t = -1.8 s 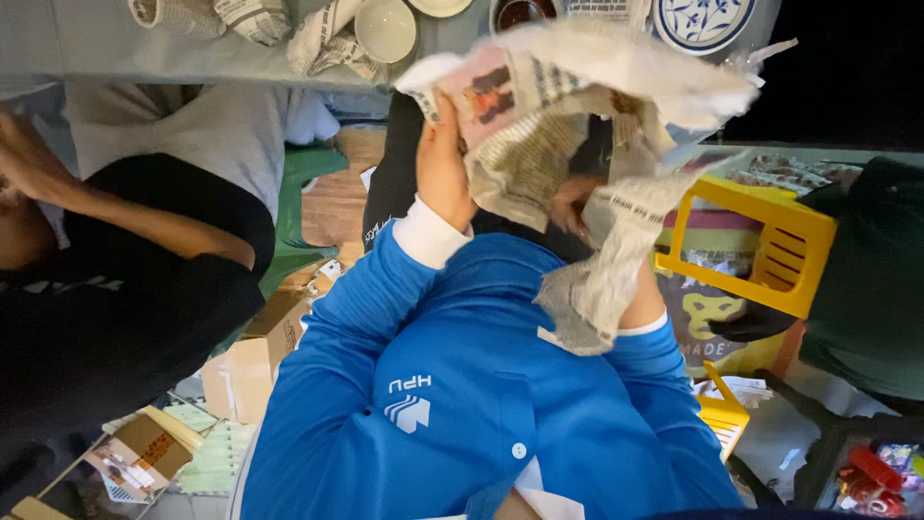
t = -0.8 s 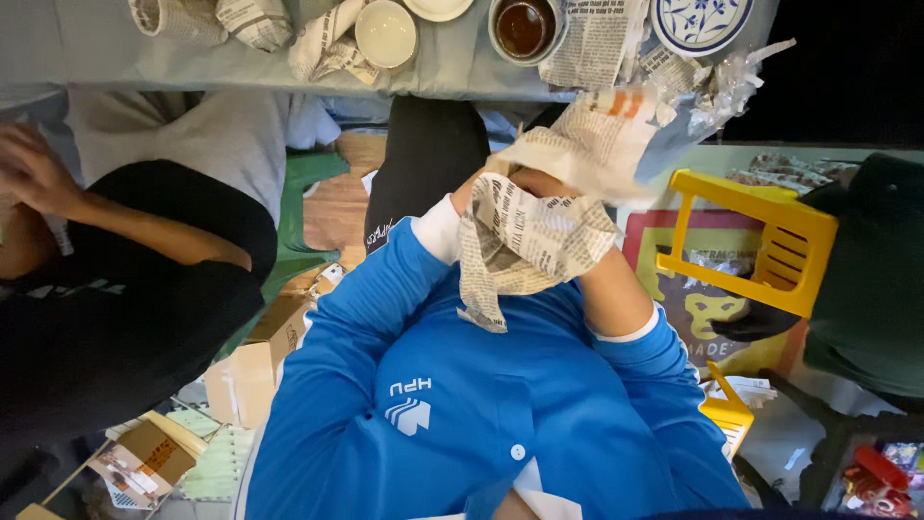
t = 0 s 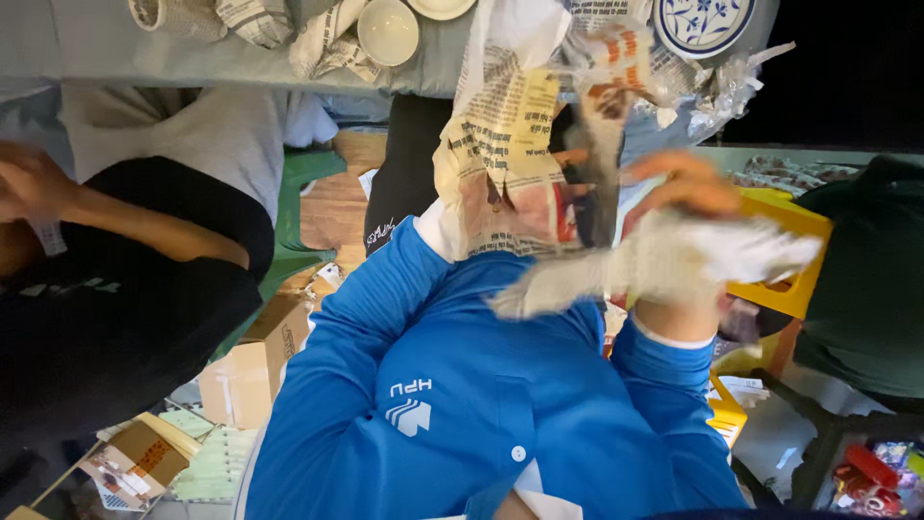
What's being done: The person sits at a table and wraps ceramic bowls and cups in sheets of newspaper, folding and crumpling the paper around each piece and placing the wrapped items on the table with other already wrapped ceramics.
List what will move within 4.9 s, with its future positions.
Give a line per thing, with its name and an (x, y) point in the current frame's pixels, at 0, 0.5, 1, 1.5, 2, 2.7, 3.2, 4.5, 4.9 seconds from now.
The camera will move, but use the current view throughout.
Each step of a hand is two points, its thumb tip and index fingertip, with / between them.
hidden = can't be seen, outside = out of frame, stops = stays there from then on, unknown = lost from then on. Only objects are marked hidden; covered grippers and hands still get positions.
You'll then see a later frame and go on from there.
newspaper sheet: (556, 159) (541, 139) (528, 136) (514, 113) (564, 111) (564, 199) (560, 183) (580, 171) (587, 155)
left hand: (509, 128)/(544, 121) (507, 93)/(545, 107) (484, 100)/(524, 101) (458, 91)/(499, 82) (424, 121)/(465, 104) (503, 158)/(509, 108) (495, 159)/(506, 118) (486, 137)/(510, 121) (526, 177)/(534, 127)
right hand: (668, 200)/(657, 171) (539, 131)/(538, 117) (522, 119)/(525, 99) (510, 74)/(514, 49) (620, 156)/(639, 128) (541, 229)/(538, 213) (547, 249)/(534, 223) (575, 205)/(571, 176) (613, 145)/(630, 110)

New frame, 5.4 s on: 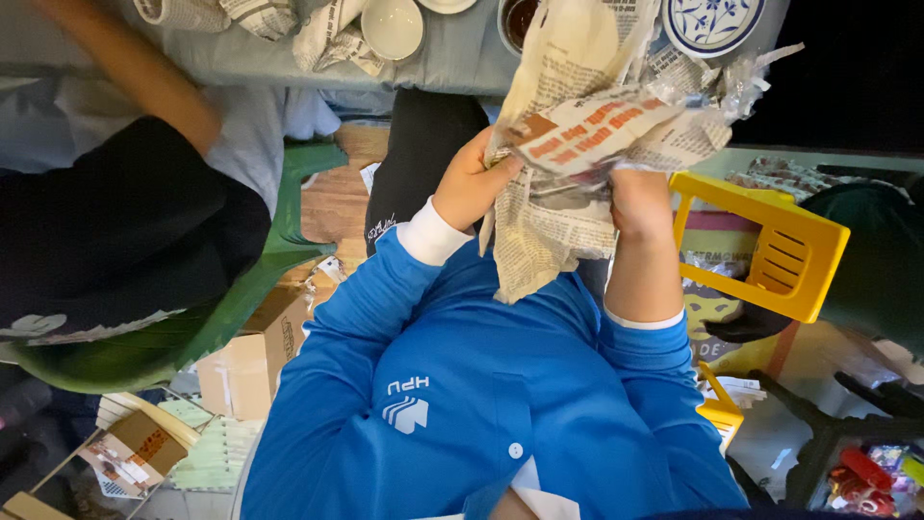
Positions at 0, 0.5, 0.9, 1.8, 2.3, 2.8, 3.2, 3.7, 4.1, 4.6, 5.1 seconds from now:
newspaper sheet: (585, 144) (576, 162) (595, 156) (543, 141) (566, 173) (642, 111) (600, 142) (583, 147) (584, 147) (566, 212) (550, 226)
left hand: (523, 159)/(532, 125) (522, 186)/(535, 140) (525, 201)/(538, 143) (530, 176)/(531, 172) (523, 142)/(517, 144) (582, 139)/(575, 68) (524, 175)/(545, 131) (512, 170)/(525, 144) (512, 172)/(524, 144) (497, 165)/(509, 155) (516, 167)/(532, 129)
right hand: (610, 141)/(617, 107) (602, 147)/(616, 103) (652, 117)/(659, 83) (603, 175)/(596, 158) (564, 203)/(571, 122) (640, 131)/(640, 109) (636, 136)/(637, 103) (626, 164)/(636, 131) (621, 163)/(628, 134) (633, 196)/(649, 168) (604, 213)/(592, 196)

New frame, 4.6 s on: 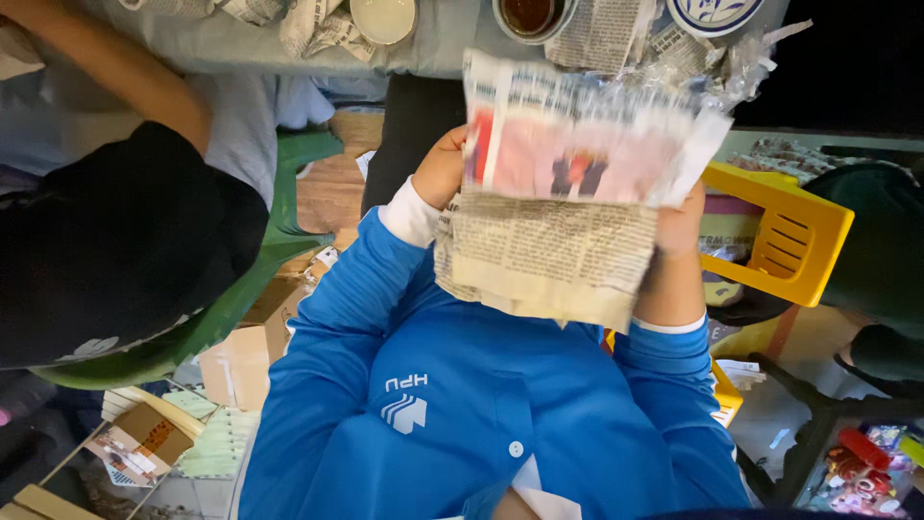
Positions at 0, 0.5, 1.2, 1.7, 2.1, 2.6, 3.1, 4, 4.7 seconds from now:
newspaper sheet: (566, 199) (549, 214) (552, 187) (552, 185) (551, 190) (557, 121) (563, 145) (563, 204) (513, 164)
left hand: (495, 152)/(507, 141) (515, 154)/(530, 114) (505, 171)/(522, 142) (533, 197)/(554, 133) (514, 176)/(512, 169) (493, 142)/(497, 140) (499, 166)/(509, 147) (476, 177)/(499, 180) (503, 143)/(490, 132)
right hand: (635, 181)/(650, 152) (605, 201)/(593, 183) (611, 178)/(617, 149) (586, 182)/(575, 164) (587, 183)/(575, 171) (655, 189)/(642, 94) (597, 178)/(591, 143) (609, 190)/(602, 189) (596, 222)/(593, 150)

